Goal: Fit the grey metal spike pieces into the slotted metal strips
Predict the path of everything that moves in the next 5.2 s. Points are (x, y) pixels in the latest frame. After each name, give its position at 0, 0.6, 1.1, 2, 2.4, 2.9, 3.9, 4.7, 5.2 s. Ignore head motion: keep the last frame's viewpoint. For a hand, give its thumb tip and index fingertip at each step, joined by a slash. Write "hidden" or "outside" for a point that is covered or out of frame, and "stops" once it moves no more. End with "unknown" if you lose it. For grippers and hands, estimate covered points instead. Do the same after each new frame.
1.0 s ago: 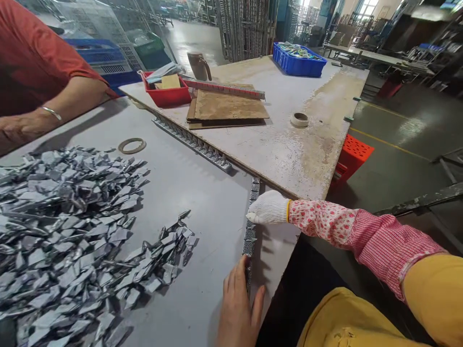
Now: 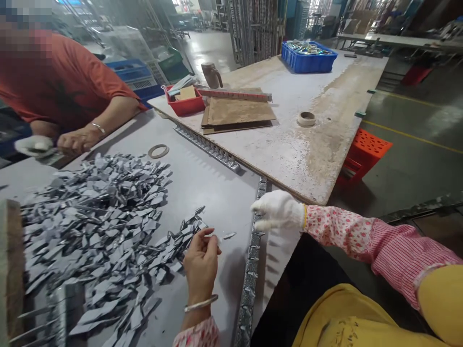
slotted metal strip with spikes: (252, 260) (252, 260) (255, 238) (253, 238) (250, 278) (250, 278) (250, 278) (253, 229) (253, 241)
grey metal spike piece: (226, 237) (257, 279) (258, 219) (256, 206) hidden hidden hidden hidden hidden
grey metal spike piece: hidden hidden hidden hidden (168, 257) (179, 273) (255, 303) (256, 192) (258, 199)
left hand: (218, 235)/(217, 232) (251, 279)/(253, 302) (259, 256)/(261, 254) (263, 264)/(257, 241) (170, 259)/(168, 257) (172, 282)/(176, 278) (249, 301)/(252, 325) (258, 266)/(252, 241) (240, 253)/(235, 236)
right hand: (252, 227)/(253, 214) (249, 261)/(259, 275) (255, 220)/(262, 231) (253, 206)/(264, 206) (255, 207)/(269, 205) (217, 256)/(196, 253) (242, 284)/(265, 301) (251, 195)/(264, 195) (252, 198)/(266, 198)

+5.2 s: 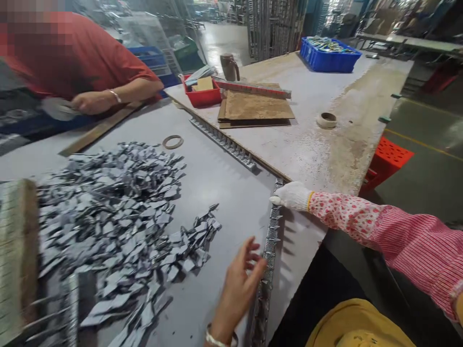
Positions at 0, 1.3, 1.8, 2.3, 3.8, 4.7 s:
slotted metal strip with spikes: (269, 258) (269, 258) (269, 258) (275, 235) (288, 296) (296, 300)
grey metal spike piece: hidden outside (287, 293) (280, 186) hidden hidden
grey metal spike piece: hidden hidden hidden hidden (199, 255) (284, 303)
left hand: (258, 258)/(252, 239) outside (292, 298)/(295, 301) (286, 273)/(277, 248) (205, 257)/(201, 261) (283, 313)/(288, 336)
right hand: (269, 199)/(282, 200) (263, 333)/(293, 345) (283, 281)/(293, 295) (278, 186)/(287, 188) (281, 197)/(291, 193) (283, 297)/(294, 302)

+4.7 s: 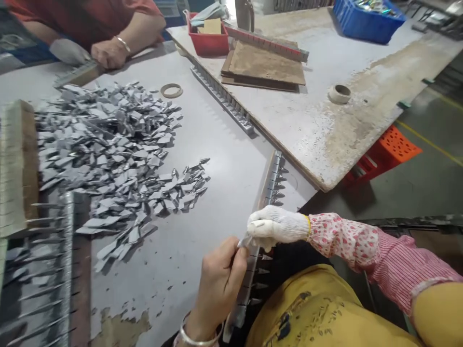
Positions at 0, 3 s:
slotted metal strip with spikes: (257, 241) (233, 230)
left hand: (242, 248)/(243, 266) (238, 264)/(232, 254)
right hand: (245, 235)/(255, 243) (277, 200)/(276, 205)

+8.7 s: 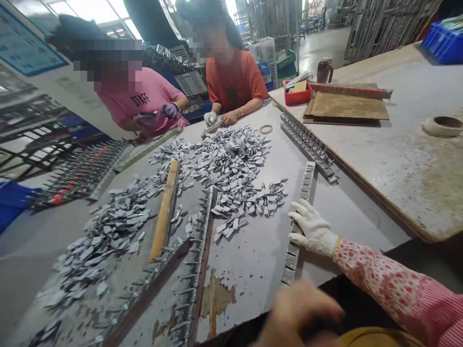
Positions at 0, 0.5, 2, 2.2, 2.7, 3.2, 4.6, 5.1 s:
slotted metal strip: (299, 224) (293, 220) (290, 222) stops
grey metal spike piece: hidden (233, 223) (279, 279) (280, 278) (279, 282) (276, 283) hidden hidden
grey metal spike piece: hidden hidden hidden hidden hidden hidden (293, 303) (281, 264)
right hand: (292, 236)/(291, 215) (290, 214)/(287, 203) (283, 274)/(298, 280) (279, 274)/(298, 272) (275, 280)/(295, 275) (272, 290)/(297, 272) (290, 293)/(303, 305) (277, 254)/(295, 254)

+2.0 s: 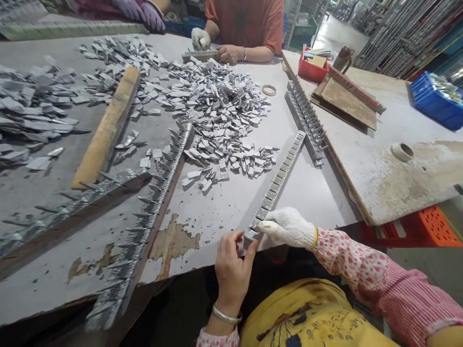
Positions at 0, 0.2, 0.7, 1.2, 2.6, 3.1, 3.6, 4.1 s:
grey metal spike piece: hidden hidden hidden hidden (267, 251) (256, 221) (251, 226) (257, 223)
left hand: (254, 242)/(248, 237) (257, 240)/(248, 228) (256, 240)/(248, 230) (252, 241)/(246, 229) (268, 252)/(266, 274) (258, 235)/(251, 222) stops
right hand: (259, 228)/(269, 236) (253, 228)/(269, 230) (247, 232)/(265, 232) (246, 239)/(269, 230) (268, 241)/(274, 254) (255, 211)/(270, 215) (253, 223)/(262, 224) (257, 217)/(270, 220)

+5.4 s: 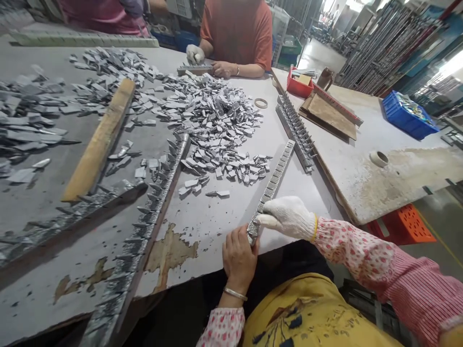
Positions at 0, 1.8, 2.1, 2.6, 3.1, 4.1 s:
grey metal spike piece: hidden (264, 235) (264, 246) (257, 214) (256, 217) hidden
right hand: (255, 218)/(268, 215) (272, 237)/(271, 240) (265, 236)/(268, 246) (257, 210)/(268, 215) (259, 217)/(264, 220) (257, 202)/(258, 208)

